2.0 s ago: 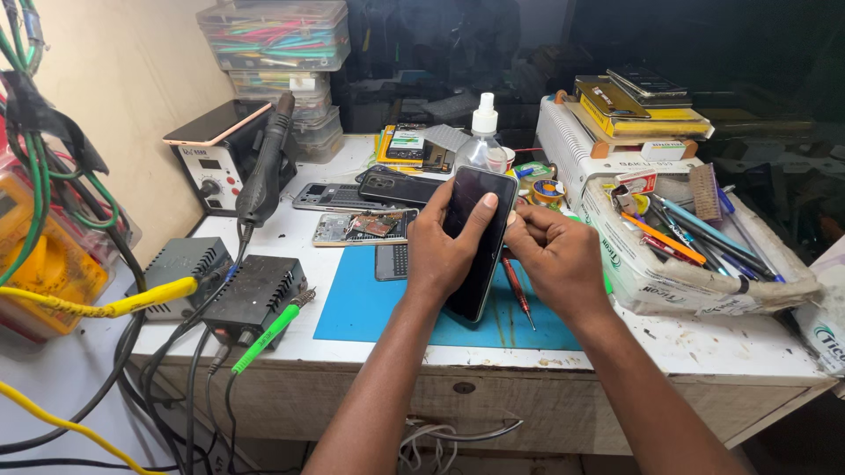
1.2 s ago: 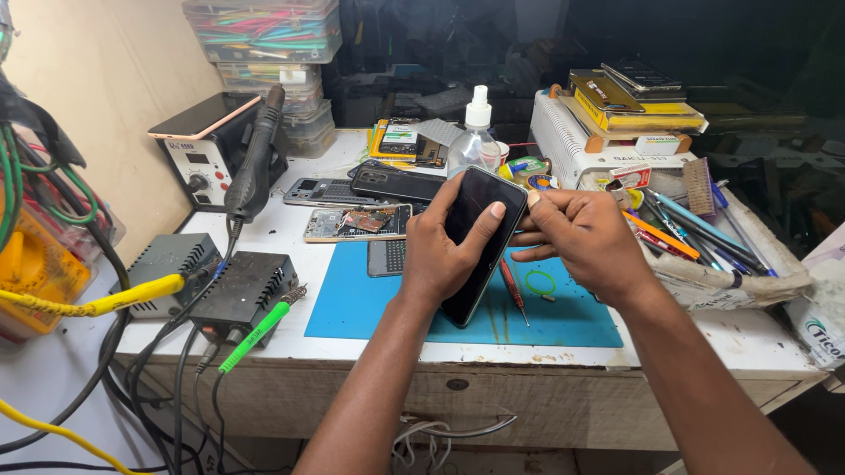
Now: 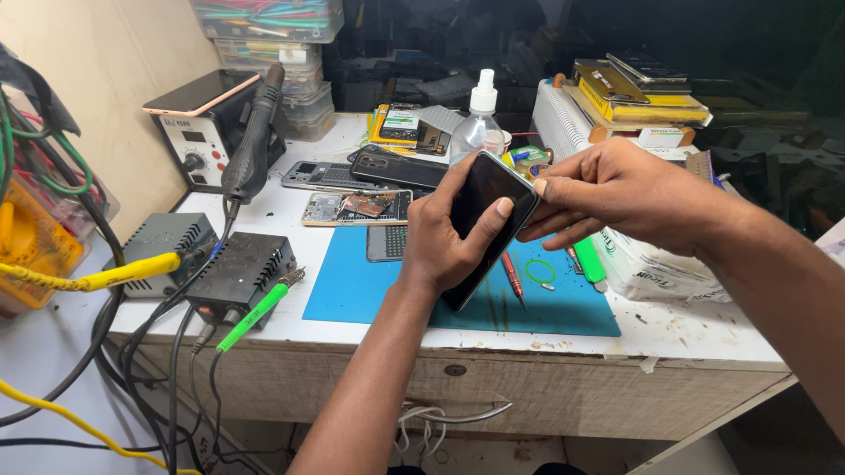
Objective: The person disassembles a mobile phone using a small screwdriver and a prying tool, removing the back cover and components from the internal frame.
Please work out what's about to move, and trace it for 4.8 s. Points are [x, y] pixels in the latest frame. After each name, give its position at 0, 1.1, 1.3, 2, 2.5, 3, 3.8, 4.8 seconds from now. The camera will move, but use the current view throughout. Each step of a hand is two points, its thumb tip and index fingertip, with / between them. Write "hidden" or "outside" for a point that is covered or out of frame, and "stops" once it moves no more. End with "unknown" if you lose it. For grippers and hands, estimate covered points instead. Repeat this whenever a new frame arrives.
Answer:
smartphone with mint-green frame: [486, 227] [492, 219] [471, 150] [424, 183] [428, 186] [422, 188] [398, 184] [400, 181]
left hand: [509, 205]/[485, 154] [472, 176]/[453, 194] [380, 145]/[399, 168] [436, 155]/[383, 129] [445, 159]/[393, 122] [435, 162]/[381, 134] [370, 142]/[418, 101] [368, 143]/[420, 97]
right hand: [535, 183]/[523, 210] [531, 147]/[522, 178] [554, 109]/[531, 136] [471, 220]/[455, 205] [467, 227]/[452, 214] [488, 199]/[464, 206] [506, 188]/[491, 192] [505, 188]/[491, 195]

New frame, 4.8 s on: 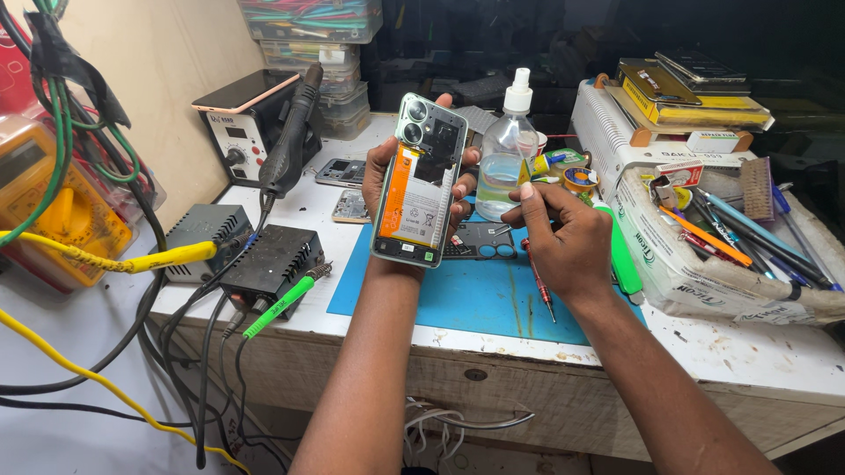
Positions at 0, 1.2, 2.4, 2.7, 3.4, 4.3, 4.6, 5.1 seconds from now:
smartphone with mint-green frame: [420, 181] [428, 209] [450, 190] [449, 191] [442, 185] [446, 183] [455, 186] [467, 190]
left hand: [389, 142]/[443, 97] [409, 160]/[435, 179] [449, 146]/[406, 148] [451, 148]/[401, 143] [449, 149]/[405, 136] [443, 135]/[434, 123] [454, 144]/[424, 134] [478, 173]/[439, 135]
right hand: [526, 190]/[513, 197] [461, 251]/[438, 219] [488, 218]/[486, 194] [488, 220]/[481, 200] [489, 219]/[470, 207] [473, 233]/[471, 211] [481, 226]/[476, 205] [515, 209]/[489, 201]

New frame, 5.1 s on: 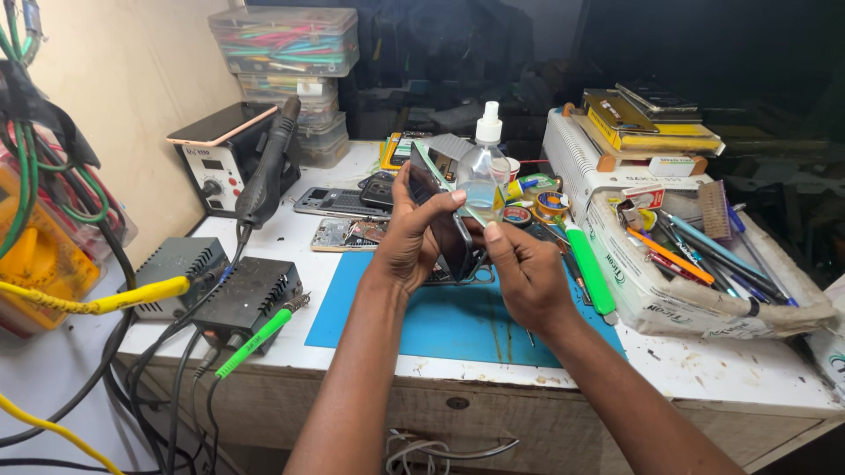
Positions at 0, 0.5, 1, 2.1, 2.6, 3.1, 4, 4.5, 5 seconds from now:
smartphone with mint-green frame: [445, 214] [473, 242] [469, 247] [472, 262] [391, 213] [396, 220] [398, 213] [409, 213] [446, 225]
left hand: [455, 198]/[417, 160] [501, 264]/[446, 177] [499, 268]/[448, 178] [494, 282]/[472, 193] [357, 221]/[426, 143] [362, 229]/[439, 149] [363, 212]/[436, 152] [384, 210]/[427, 143] [452, 238]/[446, 154]
right hand: [492, 232]/[467, 224] [507, 222]/[508, 185] [501, 225]/[508, 183] [521, 207]/[515, 195] [509, 217]/[511, 198] [507, 219]/[508, 200] [508, 219]/[505, 203] [508, 218]/[504, 202] [512, 211]/[505, 199]

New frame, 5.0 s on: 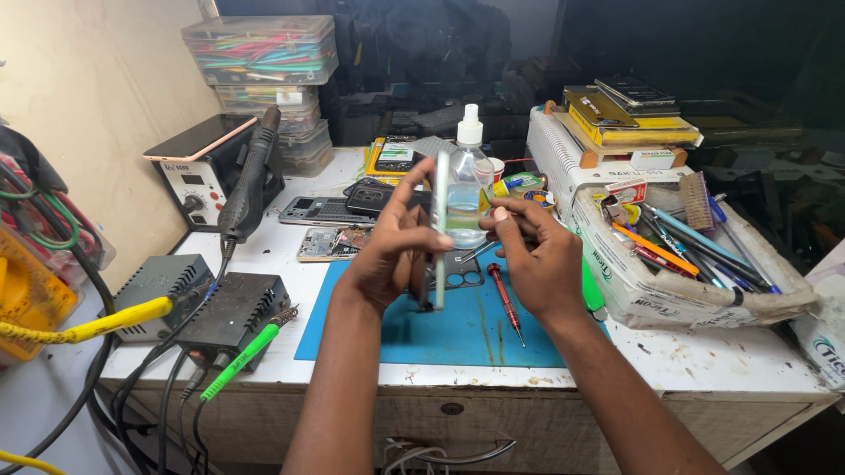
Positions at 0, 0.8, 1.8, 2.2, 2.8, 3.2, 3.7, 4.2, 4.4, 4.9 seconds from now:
smartphone with mint-green frame: [436, 232] [452, 266] [431, 275] [444, 279] [447, 282] [422, 245] [421, 245] [416, 252] [413, 253] [434, 257]
left hand: [442, 246]/[432, 160] [480, 291]/[446, 196] [464, 285]/[444, 226] [479, 297]/[426, 216] [477, 309]/[424, 207] [412, 215]/[384, 198] [383, 204]/[397, 204] [376, 217]/[395, 214] [394, 224]/[399, 217] [434, 245]/[402, 196]
right hand: [501, 215]/[493, 202] [502, 220]/[487, 202] [488, 230]/[469, 222] [480, 240]/[475, 200] [484, 249]/[475, 215] [484, 227]/[453, 228] [452, 268]/[448, 251] [454, 271]/[448, 257] [447, 286]/[444, 264] [478, 264]/[476, 275]

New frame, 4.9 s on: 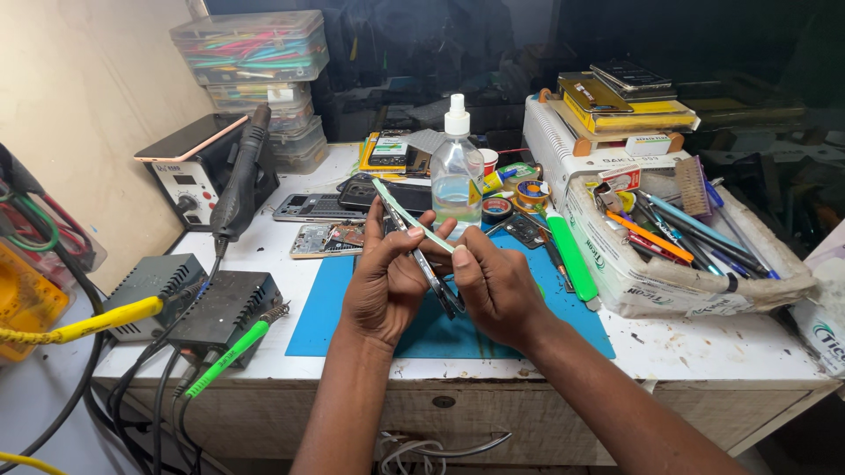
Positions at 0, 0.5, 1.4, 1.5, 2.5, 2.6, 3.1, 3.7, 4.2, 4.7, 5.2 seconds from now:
smartphone with mint-green frame: [419, 248] [410, 247] [410, 245] [428, 218] [388, 231] [387, 226] [386, 212] [376, 216] [399, 215] [405, 216] [409, 220]
left hand: [417, 236]/[387, 188] [399, 227]/[392, 192] [359, 215]/[398, 200] [379, 207]/[414, 200] [327, 179]/[420, 155] [326, 175]/[422, 150] [325, 162]/[419, 138] [316, 169]/[414, 142] [378, 162]/[374, 181] [414, 171]/[379, 184] [416, 174]/[379, 182]
right hand: [460, 254]/[461, 265] [439, 282]/[432, 259] [422, 279]/[417, 240] [433, 250]/[443, 235] [452, 187]/[445, 197] [448, 192]/[446, 202] [458, 186]/[454, 200] [453, 192]/[451, 207] [435, 221]/[424, 219] [442, 247]/[429, 216] [450, 275]/[431, 219]

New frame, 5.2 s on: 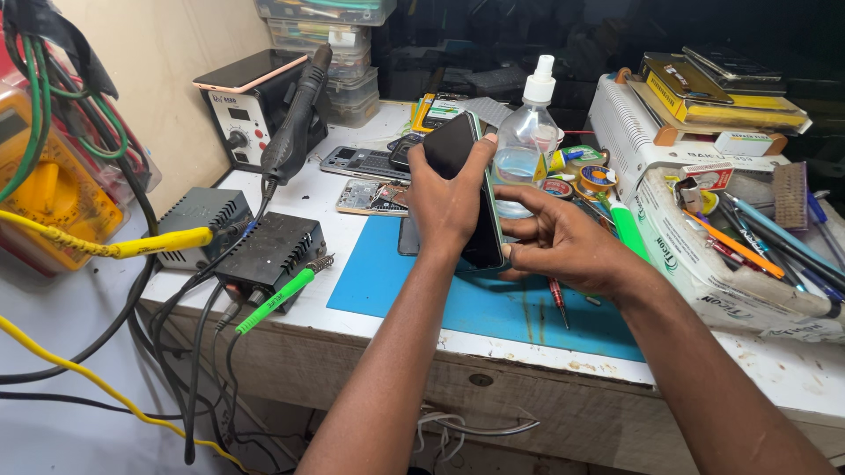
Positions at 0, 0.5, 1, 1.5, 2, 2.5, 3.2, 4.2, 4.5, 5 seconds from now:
smartphone with mint-green frame: [471, 191] [458, 189] [493, 201] [535, 217] [510, 225] [510, 219] [522, 181] [482, 166] [479, 175] [501, 216]
left hand: [491, 142]/[442, 147] [460, 131]/[423, 152] [533, 162]/[491, 139] [573, 242]/[547, 155] [674, 390]/[597, 307] [586, 373]/[559, 328] [488, 242]/[481, 236] [479, 140]/[446, 113] [480, 150]/[456, 118] [529, 222]/[508, 152]
right hand: [509, 256]/[493, 194] [511, 247]/[490, 205] [571, 166]/[542, 168] [569, 168]/[549, 181] [568, 181]/[548, 196] [565, 176]/[541, 196] [593, 153]/[560, 166] [536, 181]/[510, 175] [531, 190]/[512, 190] [545, 186]/[550, 134]

